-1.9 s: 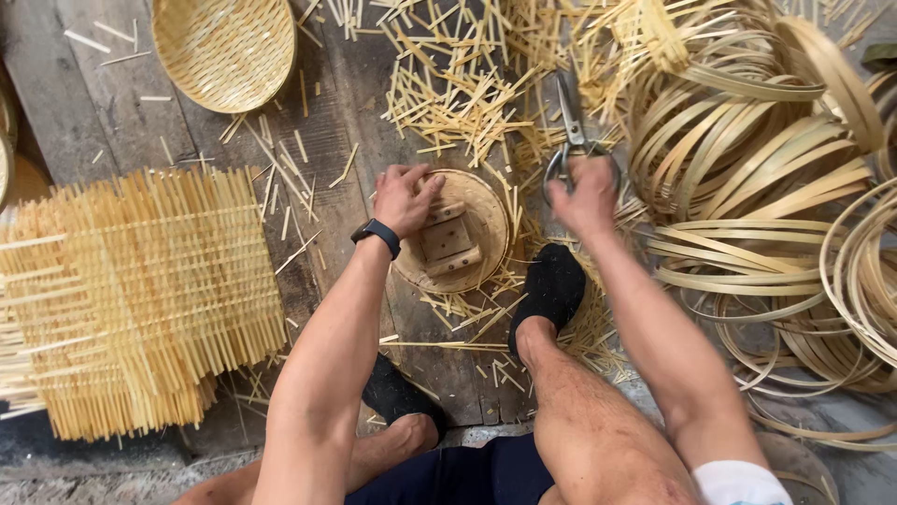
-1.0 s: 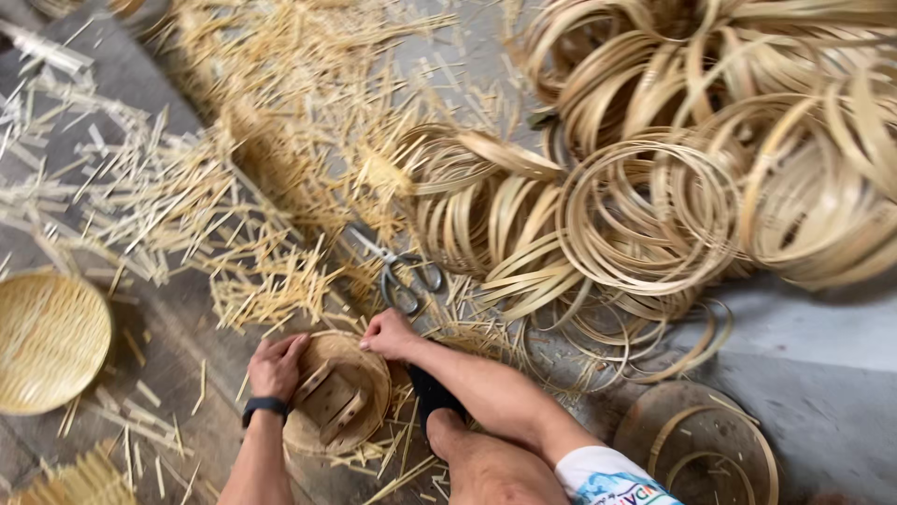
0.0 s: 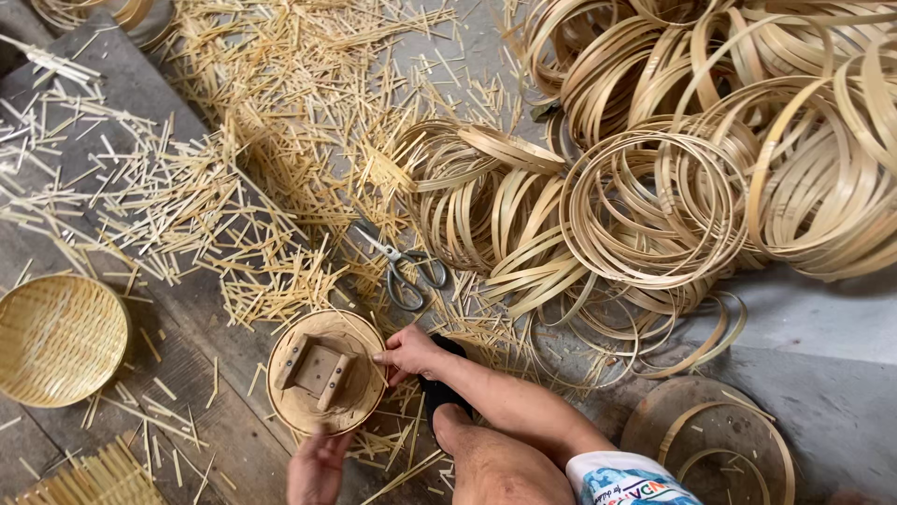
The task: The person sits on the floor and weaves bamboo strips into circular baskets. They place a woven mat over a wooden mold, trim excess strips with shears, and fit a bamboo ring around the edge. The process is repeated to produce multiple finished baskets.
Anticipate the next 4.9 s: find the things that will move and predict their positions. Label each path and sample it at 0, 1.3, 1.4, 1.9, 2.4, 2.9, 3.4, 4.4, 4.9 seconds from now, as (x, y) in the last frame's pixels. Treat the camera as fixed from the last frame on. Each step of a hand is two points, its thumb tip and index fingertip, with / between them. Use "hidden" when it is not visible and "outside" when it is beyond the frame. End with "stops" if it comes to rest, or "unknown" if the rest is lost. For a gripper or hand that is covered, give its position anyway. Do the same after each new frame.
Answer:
round wooden mold: (324, 373) (382, 355) (406, 338) (437, 344) (444, 343) (444, 358) (355, 377) (323, 382) hidden
round woven bamboo basket: (327, 373) (326, 369) (319, 383) (296, 399) (78, 351) (53, 365) (91, 383) stops
woven bamboo mat: (91, 481) (91, 481) (91, 481) (91, 481) (91, 481) (91, 481) (91, 481) outside (289, 427)
left hand: (311, 424)/(319, 419) (273, 387)/(295, 409) (254, 393)/(270, 388) (370, 351)/(335, 342) (156, 390)/(163, 367) (135, 386)/(124, 370) (285, 399)/(296, 388) outside (288, 463)/(289, 450)
right hand: (374, 356)/(378, 361) (399, 346)/(388, 342) (432, 325)/(417, 333) (462, 336)/(444, 338) (467, 333)/(446, 337) (466, 341)/(446, 355) (388, 332)/(370, 348) (391, 368)/(387, 371) (382, 361)/(387, 341)

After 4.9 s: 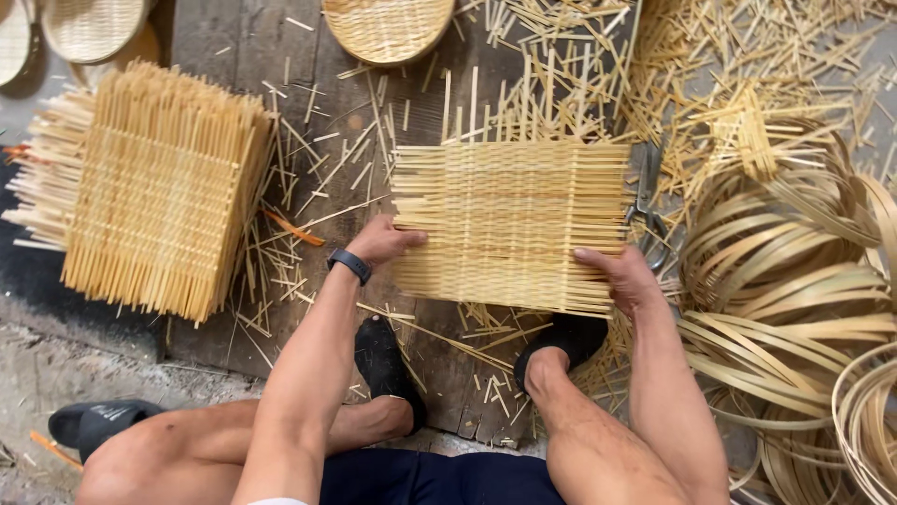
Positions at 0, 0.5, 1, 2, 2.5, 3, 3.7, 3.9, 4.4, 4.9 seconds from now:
bamboo ring: hidden hidden hidden outside (595, 330) (517, 290) (515, 217) stops
left hand: (424, 236)/(426, 227) (427, 234)/(419, 224) (476, 276)/(523, 232) (543, 285)/(545, 227) (492, 233)/(531, 255) (420, 206)/(426, 237) (451, 203)/(446, 194) (452, 200)/(448, 192) (451, 212)/(446, 205) (451, 213)/(445, 204)
right hand: (579, 251)/(581, 238) (575, 245)/(580, 230) (577, 243)/(585, 228) outside (708, 434)/(755, 363) (646, 260)/(624, 313) (580, 230)/(586, 219) (581, 227)/(586, 219) (584, 221)/(591, 211) (587, 222)/(597, 211)

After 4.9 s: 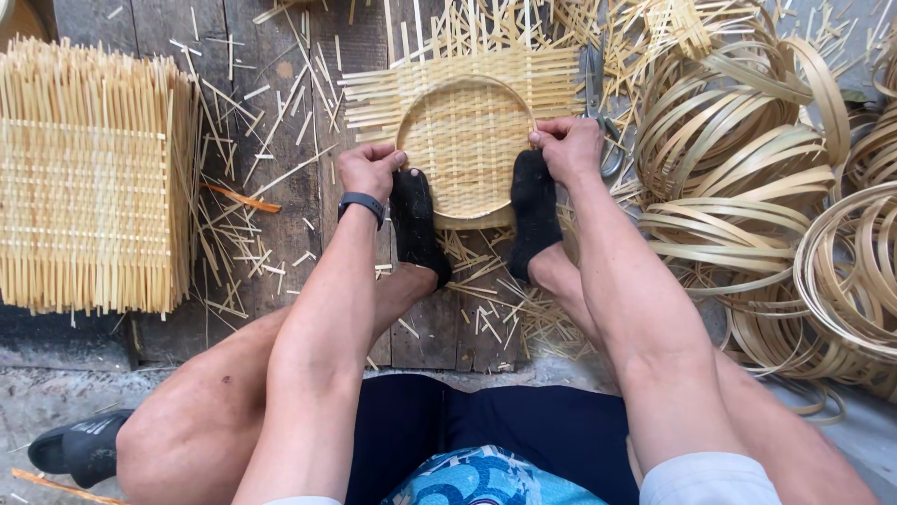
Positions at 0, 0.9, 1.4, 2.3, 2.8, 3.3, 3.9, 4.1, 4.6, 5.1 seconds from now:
metal shears: (594, 104) (594, 104) (594, 104) (594, 104) (594, 104) (594, 104) (565, 140) (564, 166) (615, 137) (558, 178)
woven bamboo mat: (465, 137) (475, 110) (467, 141) (469, 152) (469, 160) (526, 78) (456, 161) (453, 164) (457, 173) (459, 175)
bamboo ring: (467, 147) (476, 131) (467, 143) (467, 153) (469, 163) hidden hidden hidden hidden hidden
left hand: (401, 154)/(393, 146) (455, 67)/(450, 71) (457, 69)/(451, 87) (413, 86)/(407, 82) (415, 130)/(407, 126) (498, 114)/(504, 99) (480, 190)/(414, 146) (462, 187)/(415, 137) (457, 202)/(440, 133) (489, 188)/(465, 151)
right hand: (533, 135)/(540, 124) (451, 165)/(447, 128) (478, 77)/(476, 84) (421, 81)/(431, 95) (434, 87)/(444, 92) (700, 161)/(704, 161) (557, 188)/(580, 168) (553, 205)/(552, 199) (563, 174)/(568, 174) (547, 196)/(575, 196)

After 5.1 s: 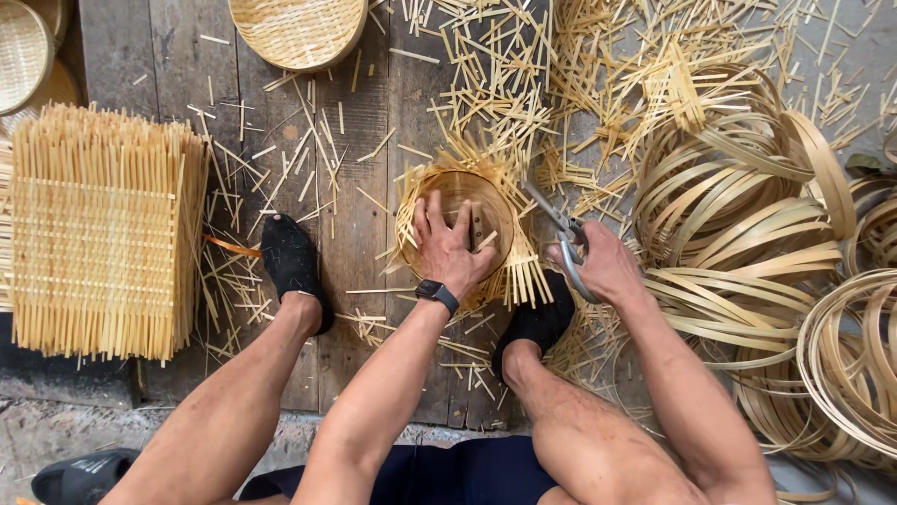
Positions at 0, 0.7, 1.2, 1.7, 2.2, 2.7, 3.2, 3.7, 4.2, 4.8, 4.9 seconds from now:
metal shears: (565, 231) (545, 213) (562, 214) (561, 210) (543, 203) (537, 204) (535, 198) (542, 214) (550, 233) (528, 210) (530, 210)
round wooden mold: (462, 222) (471, 229) (482, 227) (485, 236) (476, 234) (480, 240) (475, 232) (474, 232) (470, 234) (475, 243) (474, 243)
woven bamboo mat: (460, 227) (471, 232) (476, 230) (478, 233) (470, 233) (475, 239) (473, 235) (471, 232) (470, 236) (473, 245) (471, 246)
woven bamboo offcut strip: hidden hidden hidden hidden hidden (518, 192) (563, 203) (563, 214) (583, 209) (604, 217) (616, 218)
left hand: (492, 239)/(467, 201) (495, 267)/(494, 218) (490, 270)/(475, 195) (464, 271)/(487, 200) (486, 271)/(468, 212) (464, 278)/(481, 218) (502, 253)/(446, 203) (488, 268)/(460, 200) (490, 266)/(449, 200) (488, 274)/(482, 207) (485, 280)/(486, 213)
right hand: (552, 250)/(585, 247) (577, 222)/(589, 224) (584, 226)/(598, 224) (576, 223)/(596, 217) (559, 222)/(583, 210) (556, 224)/(572, 199) (560, 207)/(565, 215) (567, 222)/(579, 223) (559, 217)/(571, 212) stops

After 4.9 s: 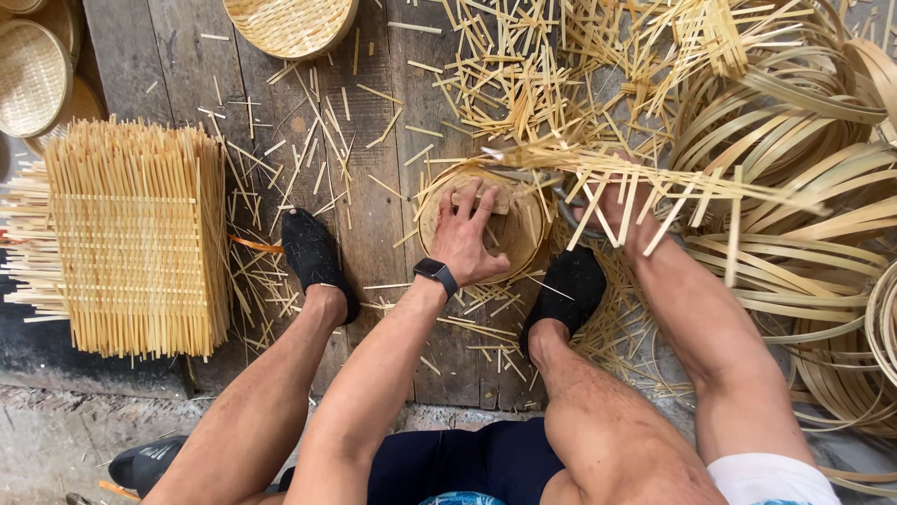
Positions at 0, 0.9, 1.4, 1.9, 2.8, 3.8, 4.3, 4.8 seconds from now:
metal shears: (552, 180) (546, 184) (662, 69) (653, 254) (613, 139) stops
round wooden mold: (486, 222) (478, 230) (482, 229) (486, 227) (483, 229) (484, 229) (481, 204) (510, 204)
woven bamboo mat: (484, 224) (475, 230) (477, 230) (486, 228) (489, 222) (484, 228) (481, 204) (486, 178)
woven bamboo offcut strip: (652, 180) (613, 147) (722, 41) outside stops
left hand: (501, 259)/(497, 189) (468, 256)/(506, 223) (485, 255)/(480, 192) (494, 255)/(460, 180) (499, 170)/(494, 159) (434, 214)/(425, 210) (450, 246)/(457, 245) (454, 222)/(448, 193)
right hand: (585, 188)/(599, 174) (580, 205)/(586, 202) (624, 79)/(626, 106) (651, 271)/(689, 261) (537, 218)/(545, 207) (536, 237)/(550, 240) (527, 237)/(532, 241) (518, 240)/(561, 183)

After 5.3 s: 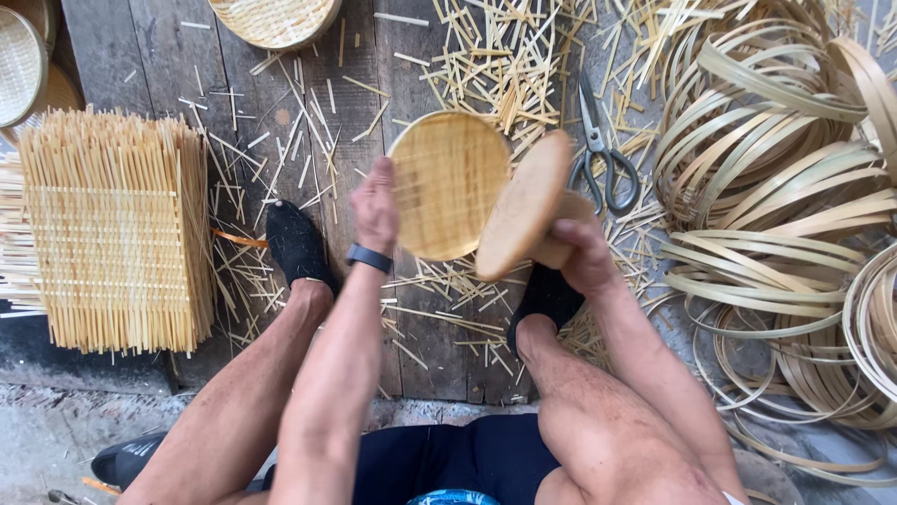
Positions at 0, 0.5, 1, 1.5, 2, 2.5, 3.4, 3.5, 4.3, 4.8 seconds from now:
round wooden mold: (530, 208) (539, 247) (533, 239) (540, 247) (471, 179) (446, 171) hidden hidden hidden hidden
woven bamboo mat: (447, 185) (413, 184) outside outside stops
woven bamboo mat: (109, 233) (109, 233) (109, 233) (109, 233) (109, 233) (104, 220) (428, 191) (440, 178) (439, 160) (440, 161)
left hand: (381, 165)/(404, 173) (481, 214)/(455, 175) (328, 86)/(344, 70) (293, 22)/outside (399, 150)/(404, 143) (192, 234)/(160, 237) (440, 259)/(453, 236) (457, 270)/(463, 241) (440, 243)/(454, 177) (440, 243)/(455, 175)
right hand: (561, 226)/(540, 196) (578, 259)/(550, 236) (568, 245)/(544, 232) (575, 248)/(552, 233) (530, 167)/(499, 165) (525, 212)/(507, 218) (528, 181)/(514, 175) (514, 188)/(515, 172) (742, 112)/(747, 111) (862, 123)/(878, 103)

